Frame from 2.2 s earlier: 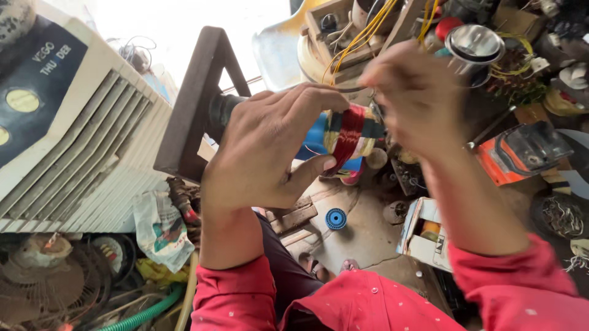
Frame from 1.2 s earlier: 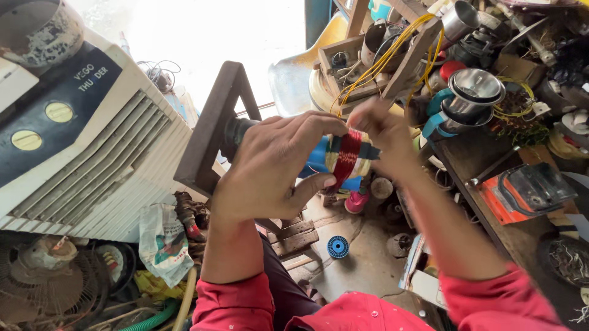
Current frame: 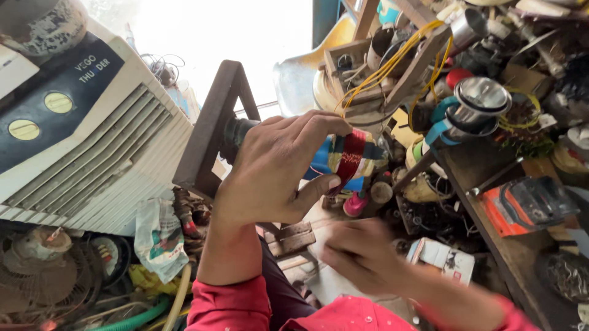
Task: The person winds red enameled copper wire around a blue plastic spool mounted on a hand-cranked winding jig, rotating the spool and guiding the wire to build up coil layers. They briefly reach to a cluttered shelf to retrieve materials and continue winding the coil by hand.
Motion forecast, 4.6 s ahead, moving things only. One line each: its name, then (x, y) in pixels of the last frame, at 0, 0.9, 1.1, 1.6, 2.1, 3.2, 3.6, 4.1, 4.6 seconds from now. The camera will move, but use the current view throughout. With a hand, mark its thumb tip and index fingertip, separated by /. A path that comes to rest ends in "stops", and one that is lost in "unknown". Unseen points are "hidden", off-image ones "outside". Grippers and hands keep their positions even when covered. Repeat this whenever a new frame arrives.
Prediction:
red enameled copper wire coil: (350, 158) (348, 157) (355, 156) (355, 156) (353, 154) (339, 136) (332, 148) (329, 147) (332, 153)
left hand: (336, 182)/(341, 127) (336, 182)/(342, 126) (344, 180)/(348, 127) (349, 181)/(349, 126) (341, 174)/(342, 121) (318, 161)/(308, 109) (323, 165)/(336, 114) (326, 163)/(346, 108) (327, 163)/(341, 115)
right hand: (327, 244)/(336, 243) (327, 203)/(338, 184) (386, 207)/(390, 212) (375, 235)/(379, 234) (379, 229)/(385, 229) (316, 195)/(317, 203) (315, 196)/(316, 204) (320, 258)/(325, 258) (315, 261)/(321, 262)

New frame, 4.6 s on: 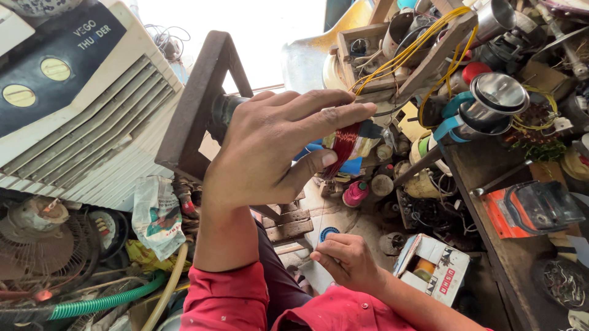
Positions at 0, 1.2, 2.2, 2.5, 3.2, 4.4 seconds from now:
red enameled copper wire coil: (343, 147) (351, 139) (351, 140) (351, 145) (348, 141) (351, 106)
left hand: (341, 162)/(362, 110) (328, 171)/(347, 78) (344, 170)/(343, 104) (345, 174)/(354, 114) (340, 172)/(348, 108) (362, 127)/(354, 81)
right hand: (315, 254)/(320, 256) (341, 125)/(341, 115) (326, 259)/(337, 260) (352, 123)/(357, 112) (325, 178)/(328, 161) (318, 155)/(367, 145)

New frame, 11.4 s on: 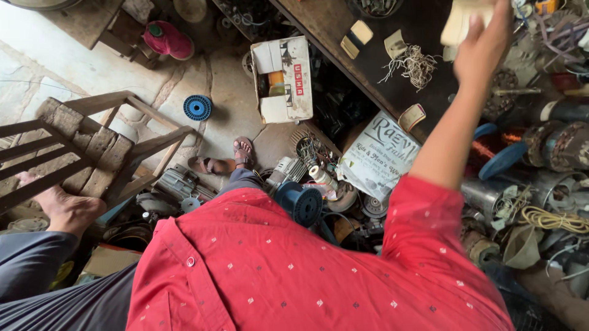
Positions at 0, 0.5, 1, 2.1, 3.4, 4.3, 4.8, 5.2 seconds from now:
curved cream insulation paper stack: (465, 21) (408, 94) (193, 13) hidden hidden hidden hidden hidden
small paper pad with black tape: (356, 39) (356, 39) (356, 39) (356, 39) (356, 39) (281, 47) outside outside
right hand: (473, 20)/outside (403, 93)/(421, 74) (198, 6)/outside unknown

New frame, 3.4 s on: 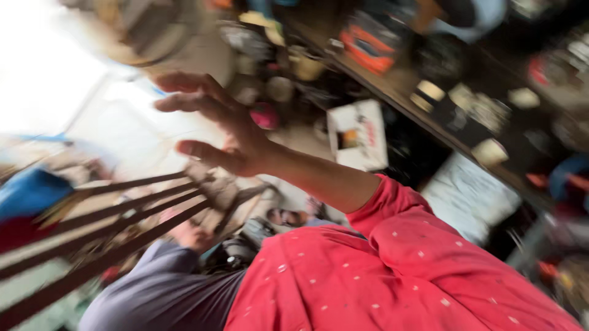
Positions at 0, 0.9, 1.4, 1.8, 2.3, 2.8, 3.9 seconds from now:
red enameled copper wire coil: hidden hidden (12, 182) outside (16, 179) (29, 159) (30, 167)
small paper pad with black tape: (427, 95) (368, 107) (96, 182) (61, 190) (64, 184) (80, 164) (68, 179)
right hand: (195, 142)/(185, 109) (366, 105)/(374, 95) (100, 160)/(79, 146) (65, 201)/(14, 148) (69, 189)/(21, 137) (96, 169)/(93, 158) (76, 189)/(60, 129)

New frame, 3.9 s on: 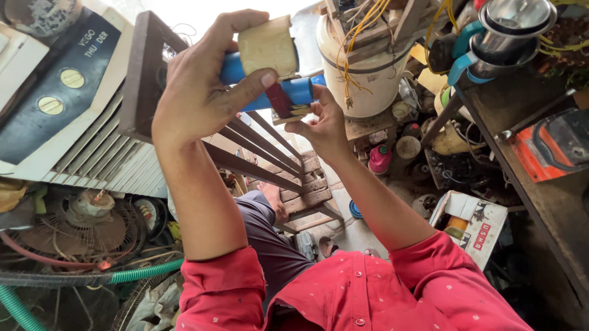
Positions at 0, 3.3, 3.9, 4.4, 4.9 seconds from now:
red enameled copper wire coil: (279, 98) (292, 95) stops
curved cream insulation paper stack: (268, 48) (296, 64) (274, 43) stops
small paper pad with black tape: (289, 118) (303, 158) (312, 125) (295, 118) (290, 121)
left hand: (276, 75)/(255, 24) (280, 74)/(263, 68) (237, 56)/(236, 31) (226, 66)/(221, 34) (299, 134)/(285, 106)
right hand: (287, 127)/(300, 87) (319, 167)/(320, 145) (325, 113)/(314, 110) (329, 93)/(306, 77) (330, 96)/(305, 82)

